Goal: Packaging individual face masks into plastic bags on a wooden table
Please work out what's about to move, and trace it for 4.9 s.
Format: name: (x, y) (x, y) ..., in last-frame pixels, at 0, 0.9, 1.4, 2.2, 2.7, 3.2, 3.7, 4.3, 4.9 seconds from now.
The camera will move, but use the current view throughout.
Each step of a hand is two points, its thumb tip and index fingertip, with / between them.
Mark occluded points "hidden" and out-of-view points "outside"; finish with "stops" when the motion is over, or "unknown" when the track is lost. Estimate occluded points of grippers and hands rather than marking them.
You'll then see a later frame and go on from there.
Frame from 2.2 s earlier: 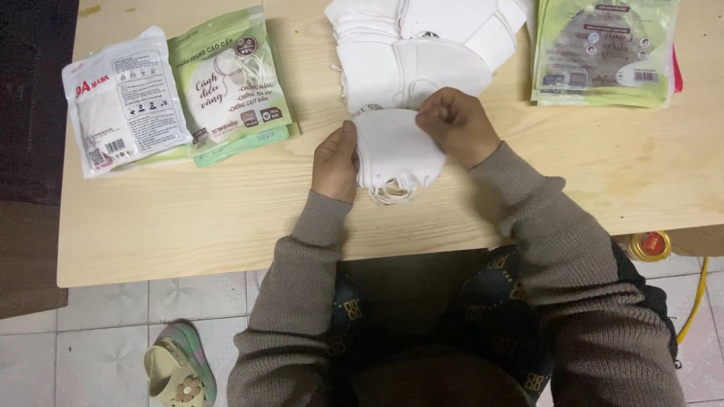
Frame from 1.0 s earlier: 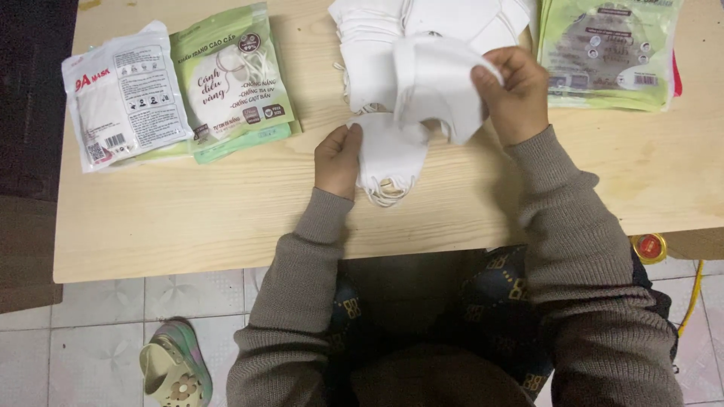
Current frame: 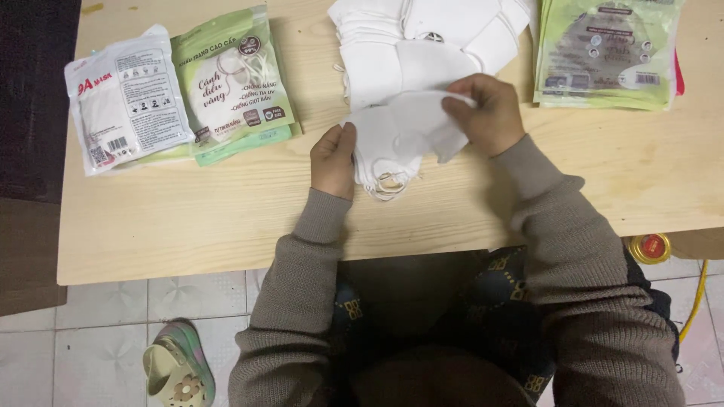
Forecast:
white face mask: (428, 122) (399, 146) (397, 150) hidden hidden hidden hidden hidden hidden
white face mask: (436, 64) (436, 64) (434, 78) (395, 151) (377, 155) (375, 156) hidden hidden hidden
white face mask: (371, 70) (371, 70) (371, 70) (371, 70) (371, 70) (379, 82) (388, 155) (386, 150) (378, 157)
left hand: (351, 123)/(361, 124) (362, 128)/(367, 142) (363, 139)/(361, 116) (362, 132)/(367, 131) (348, 129)/(337, 156) (345, 129)/(334, 156) (351, 130)/(361, 129) (357, 132)/(364, 133) (360, 131)/(360, 150)
right hand: (444, 102)/(445, 87) (445, 90)/(445, 80) (465, 76)/(468, 74) (414, 123)/(417, 118) (398, 84)/(405, 56) (408, 80)/(420, 79) (398, 141)/(398, 138) (413, 110)/(418, 100) (391, 81)/(396, 44)

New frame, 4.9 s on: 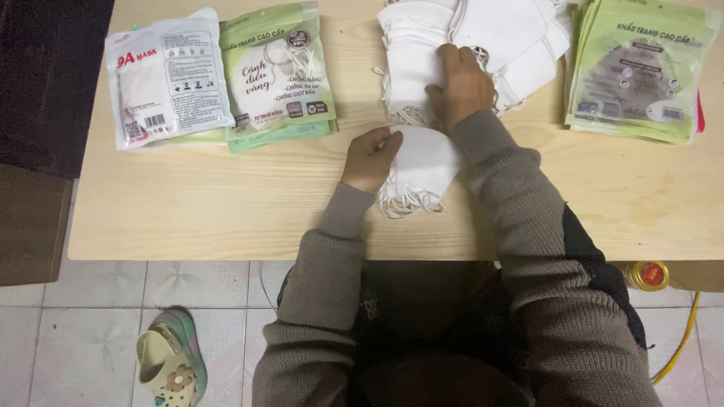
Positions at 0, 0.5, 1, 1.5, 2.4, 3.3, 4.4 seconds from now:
white face mask: (414, 75) (448, 93) (428, 149) (426, 156) (420, 153) hidden hidden
white face mask: hidden hidden (423, 76) (423, 76) (417, 76) (424, 148) (415, 149)
left hand: (399, 133)/(396, 153) (392, 131)/(386, 152) (392, 127)/(400, 130) (391, 131)/(390, 132) (386, 130)/(395, 133) (387, 129)/(395, 124) (384, 131)/(392, 138)
right hand: (430, 89)/(441, 53) (458, 95)/(473, 85) (443, 153)/(436, 126) (430, 158)/(424, 133) (429, 89)/(437, 77) (426, 146)/(428, 140) (432, 85)/(437, 78)

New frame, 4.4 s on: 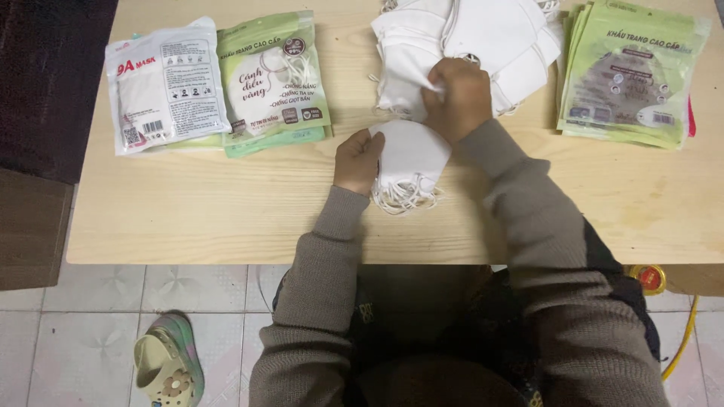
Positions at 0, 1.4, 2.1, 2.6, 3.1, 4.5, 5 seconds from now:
stack of white face masks: (409, 161) (411, 162) (411, 160) (414, 162) (399, 149) (421, 160) (415, 159)
white face mask: (409, 79) (411, 155) (410, 155) hidden hidden hidden hidden
white face mask: hidden (404, 75) (411, 93) (420, 154) (399, 140) (421, 157) (415, 155)
left hand: (380, 136)/(388, 143) (382, 137)/(390, 133) (382, 138)/(388, 143) (381, 134)/(387, 128) (361, 129)/(358, 120) (393, 139)/(397, 127) (388, 137)/(392, 131)
right hand: (427, 91)/(431, 84) (418, 92)/(420, 65) (428, 93)/(432, 85) (429, 143)/(432, 140) (447, 112)/(442, 118) (483, 101)/(497, 76) (498, 99)/(486, 71)

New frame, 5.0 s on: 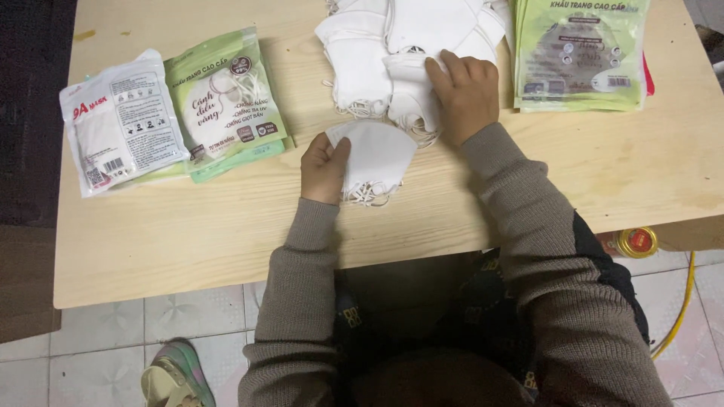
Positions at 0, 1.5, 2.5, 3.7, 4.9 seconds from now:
white face mask: (414, 85) (382, 155) (387, 151) hidden hidden
white face mask: hidden (428, 82) (428, 82) (386, 149) (382, 149)
left hand: (345, 140)/(349, 133) (356, 140)/(358, 129) (359, 146)/(365, 135) (355, 134)/(362, 138) (356, 137)/(355, 154)
right hand: (448, 87)/(429, 60) (385, 145)/(395, 115) (445, 101)/(457, 57) (402, 134)/(407, 125) (456, 82)/(455, 72)

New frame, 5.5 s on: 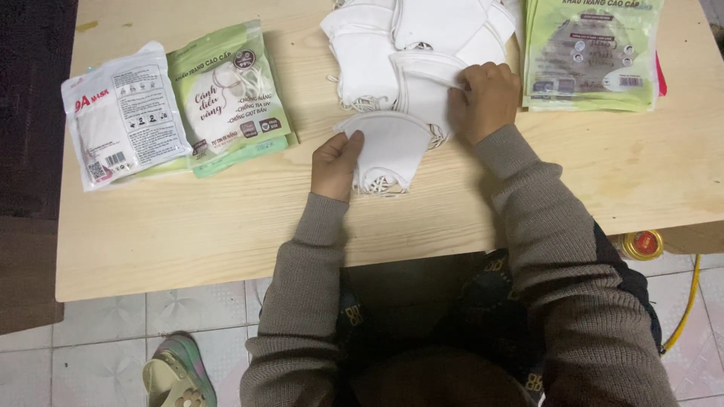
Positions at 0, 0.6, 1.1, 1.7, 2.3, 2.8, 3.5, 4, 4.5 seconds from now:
white face mask: (431, 87) (412, 124) (395, 148) (393, 146) (388, 150) hidden hidden hidden hidden
white face mask: hidden hidden (433, 79) (433, 79) (432, 87) (396, 144) (393, 145) (390, 146) hidden
white face mask: hidden hidden hidden hidden hidden (430, 79) (430, 79) (438, 79) (398, 146)
left hand: (361, 134)/(350, 159) (349, 130)/(364, 137) (354, 129)/(370, 133) (359, 134)/(368, 145) (357, 132)/(353, 159) (358, 137)/(367, 141) (362, 133)/(362, 154) (361, 134)/(347, 160) (356, 131)/(368, 133)
right hand: (457, 90)/(462, 84) (426, 102)/(431, 103) (406, 123)/(409, 116) (449, 96)/(457, 71) (456, 67)/(465, 68) (407, 128)/(411, 120) (446, 99)/(452, 79) (464, 61)/(471, 65) (411, 126)/(414, 116)

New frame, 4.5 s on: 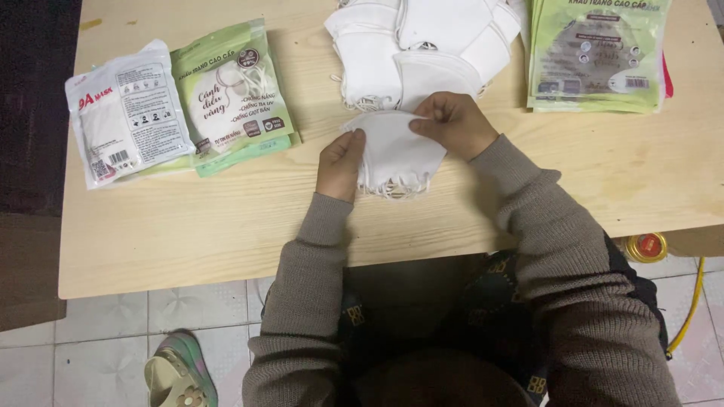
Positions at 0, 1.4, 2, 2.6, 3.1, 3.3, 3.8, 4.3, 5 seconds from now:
white face mask: (437, 75) (437, 82) (399, 139) (396, 143) (397, 142) (396, 144) (396, 143) (397, 145) hidden
white face mask: hidden hidden (431, 77) (431, 77) (431, 77) (431, 77) (431, 83) (428, 84) (401, 144)
left hand: (359, 130)/(371, 133) (361, 136)/(358, 119) (355, 131)/(362, 126) (358, 131)/(367, 123) (358, 131)/(365, 122) (358, 131)/(364, 122) (358, 131)/(366, 138) (359, 132)/(367, 134) (358, 130)/(364, 125)
right hand: (414, 126)/(417, 116) (467, 66)/(470, 67) (419, 117)/(421, 107) (439, 90)/(443, 86) (453, 90)/(466, 63) (455, 90)/(466, 70) (469, 93)/(464, 89) (451, 82)/(449, 77) (411, 125)/(411, 121)

